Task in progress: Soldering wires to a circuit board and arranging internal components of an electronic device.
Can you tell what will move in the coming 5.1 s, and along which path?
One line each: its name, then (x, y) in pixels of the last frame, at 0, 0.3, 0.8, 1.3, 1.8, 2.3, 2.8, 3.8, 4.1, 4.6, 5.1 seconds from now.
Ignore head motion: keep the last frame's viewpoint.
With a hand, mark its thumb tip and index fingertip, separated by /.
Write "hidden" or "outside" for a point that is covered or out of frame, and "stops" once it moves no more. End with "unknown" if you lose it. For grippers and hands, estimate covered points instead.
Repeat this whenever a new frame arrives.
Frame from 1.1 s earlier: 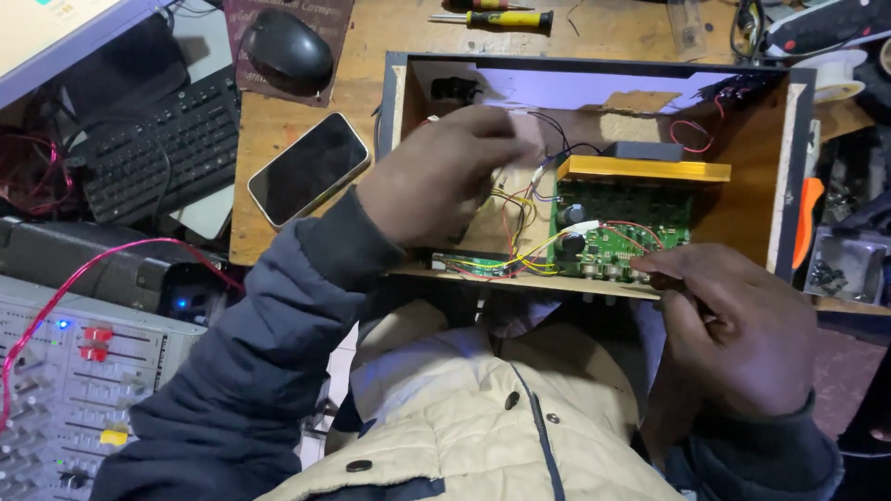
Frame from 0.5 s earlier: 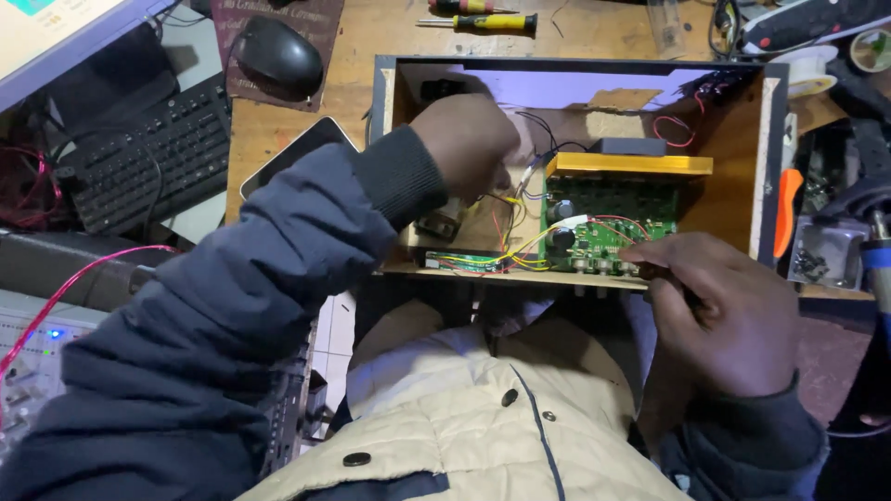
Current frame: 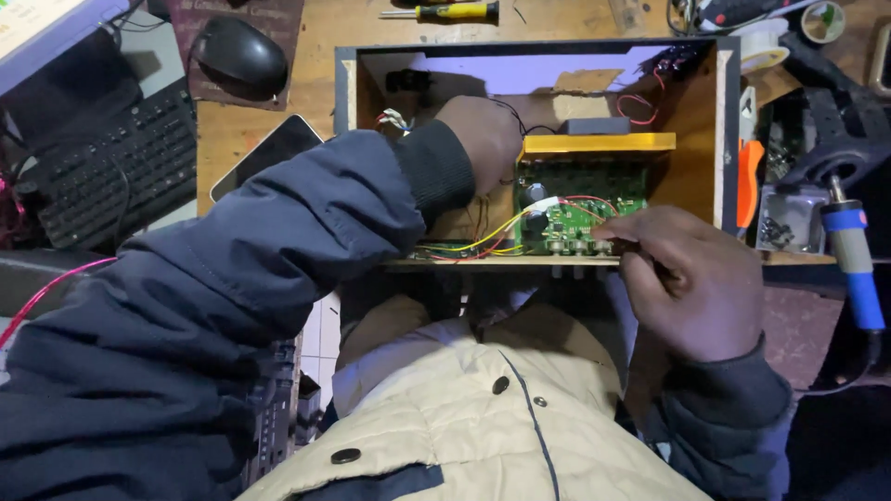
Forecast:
left hand: (491, 164)/(490, 166) (492, 145)/(515, 131) (522, 165)/(535, 147) (515, 149)/(543, 132) (518, 207)/(537, 205) (489, 243)/(504, 239) (481, 243)/(498, 238) (606, 229)/(603, 227) (610, 222)/(607, 221) stops
right hand: (643, 252)/(601, 234) (759, 233)/(739, 199) (716, 214)/(727, 173) (725, 216)/(738, 173) (757, 240)/(743, 221) (767, 205)/(757, 185) (767, 269)/(766, 236) (599, 280)/(595, 281) (598, 277)/(600, 282) (610, 275)/(617, 277) (601, 281)/(599, 284)

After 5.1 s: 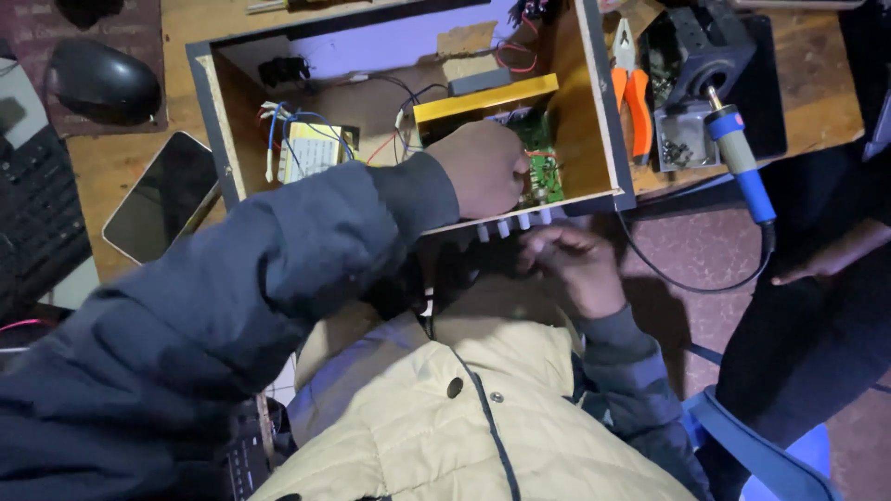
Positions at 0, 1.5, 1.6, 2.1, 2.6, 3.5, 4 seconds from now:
open wooden amplifier case with circuit board: (411, 122) (411, 122) (411, 122) (429, 129) (457, 130) (381, 193) (393, 189)
left hand: (525, 177)/(522, 173) (452, 222)/(445, 234) (405, 250)/(415, 264) (303, 270)/(328, 250) (325, 277)/(338, 241) (300, 296)/(329, 278) (365, 307)/(385, 265)
right hand: (530, 235)/(529, 238) (615, 267)/(594, 282) (705, 242)/(658, 261) (497, 137)/(485, 113) (621, 127)/(621, 93) (582, 210)/(580, 173) (610, 138)/(598, 124)

